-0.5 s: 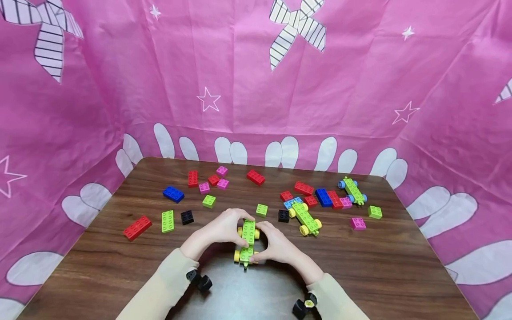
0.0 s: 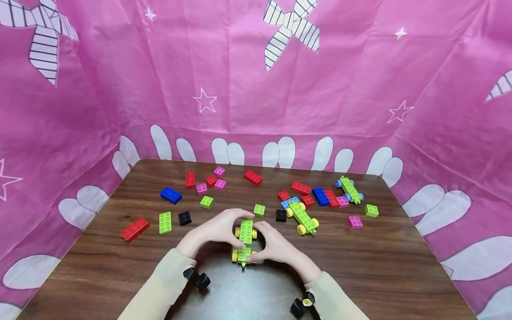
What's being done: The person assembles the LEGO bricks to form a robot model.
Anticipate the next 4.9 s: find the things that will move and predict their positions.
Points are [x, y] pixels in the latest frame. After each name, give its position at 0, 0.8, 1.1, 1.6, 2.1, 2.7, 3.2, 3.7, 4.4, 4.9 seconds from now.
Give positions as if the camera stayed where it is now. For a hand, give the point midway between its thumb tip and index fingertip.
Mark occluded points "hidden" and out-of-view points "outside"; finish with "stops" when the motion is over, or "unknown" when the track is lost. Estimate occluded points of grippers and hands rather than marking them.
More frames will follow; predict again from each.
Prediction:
small red square brick: [283, 196] [283, 196] [283, 196] [283, 196] [283, 195] [282, 195] [280, 194] [280, 192] [270, 192] [261, 198]
left hand: [254, 234] [248, 234] [250, 235] [250, 235] [250, 235] [249, 235] [250, 234] [249, 234] [246, 227] [245, 222]
right hand: [253, 244] [258, 239] [272, 222] [288, 199] [289, 193] [286, 196] [283, 196] [282, 195] [271, 194] [262, 201]

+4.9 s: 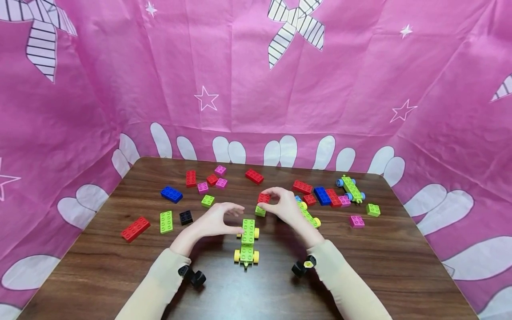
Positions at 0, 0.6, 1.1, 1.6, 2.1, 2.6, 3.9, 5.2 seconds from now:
small red square brick: [264, 198] [256, 211] [253, 218] [251, 220] stops
left hand: [248, 222] [250, 230] stops
right hand: [264, 201] [255, 213] [252, 221] stops

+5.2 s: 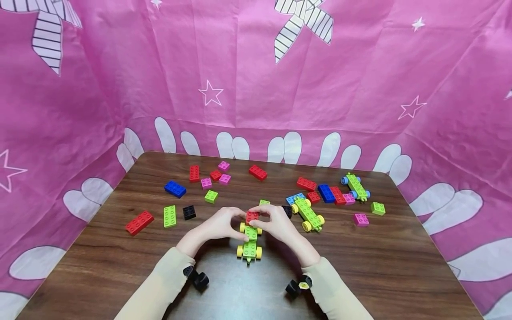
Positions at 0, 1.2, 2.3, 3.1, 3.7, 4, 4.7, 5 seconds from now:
green toy car base with yellow wheels and green brick: [250, 240] [250, 241] [245, 237] [238, 212] [235, 207] stops
small red square brick: [252, 216] [252, 217] [247, 213] [240, 191] [237, 187] stops
left hand: [254, 230] [255, 226] [251, 222] [243, 197] [240, 192] stops
right hand: [253, 218] [260, 221] [255, 217] [248, 194] [244, 189] [243, 187] [252, 187] [262, 184]

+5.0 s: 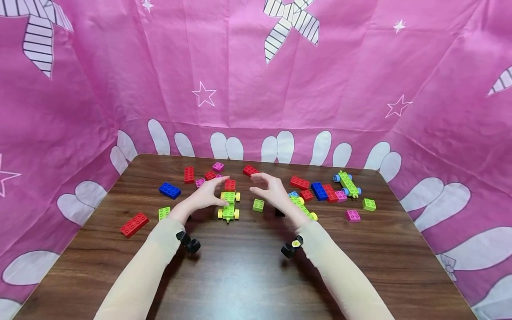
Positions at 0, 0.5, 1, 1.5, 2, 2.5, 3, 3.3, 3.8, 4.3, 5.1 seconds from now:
green toy car base with yellow wheels: [302, 208] [302, 208] [302, 208] [302, 208] [301, 208] [300, 208] [300, 208] [305, 209] [296, 208] [277, 222] [270, 234]
left hand: [233, 191] [233, 190] [233, 189] [233, 189] [233, 189] [233, 189] [233, 189] [233, 189] [245, 187] [263, 205] [267, 229]
right hand: [255, 183] [278, 183] [301, 197] [308, 210] [307, 211] [305, 211] [305, 212] [308, 212] [299, 210] [280, 225] [271, 237]

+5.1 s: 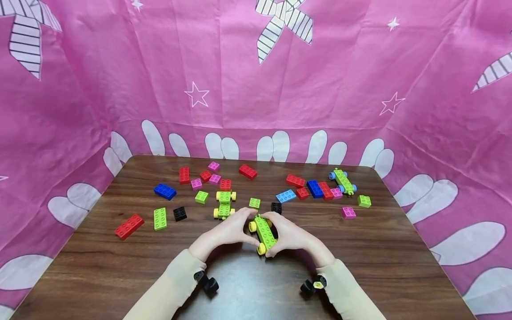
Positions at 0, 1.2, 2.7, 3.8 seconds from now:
right hand: [267, 237] [266, 235] [273, 234] [332, 210]

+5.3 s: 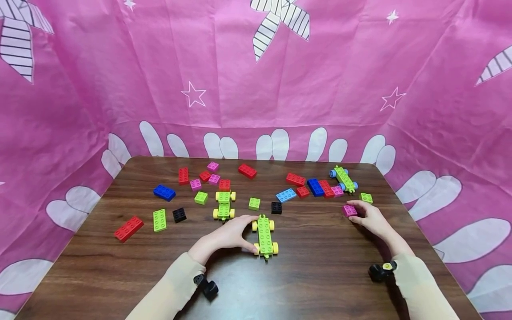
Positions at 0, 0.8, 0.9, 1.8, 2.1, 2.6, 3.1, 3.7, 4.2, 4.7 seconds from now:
small pink square brick: [350, 210] [334, 203] [329, 202] [279, 209] [273, 215] [267, 222] [265, 224] stops
right hand: [356, 211] [340, 205] [335, 203] [283, 212] [276, 218] [269, 226] stops

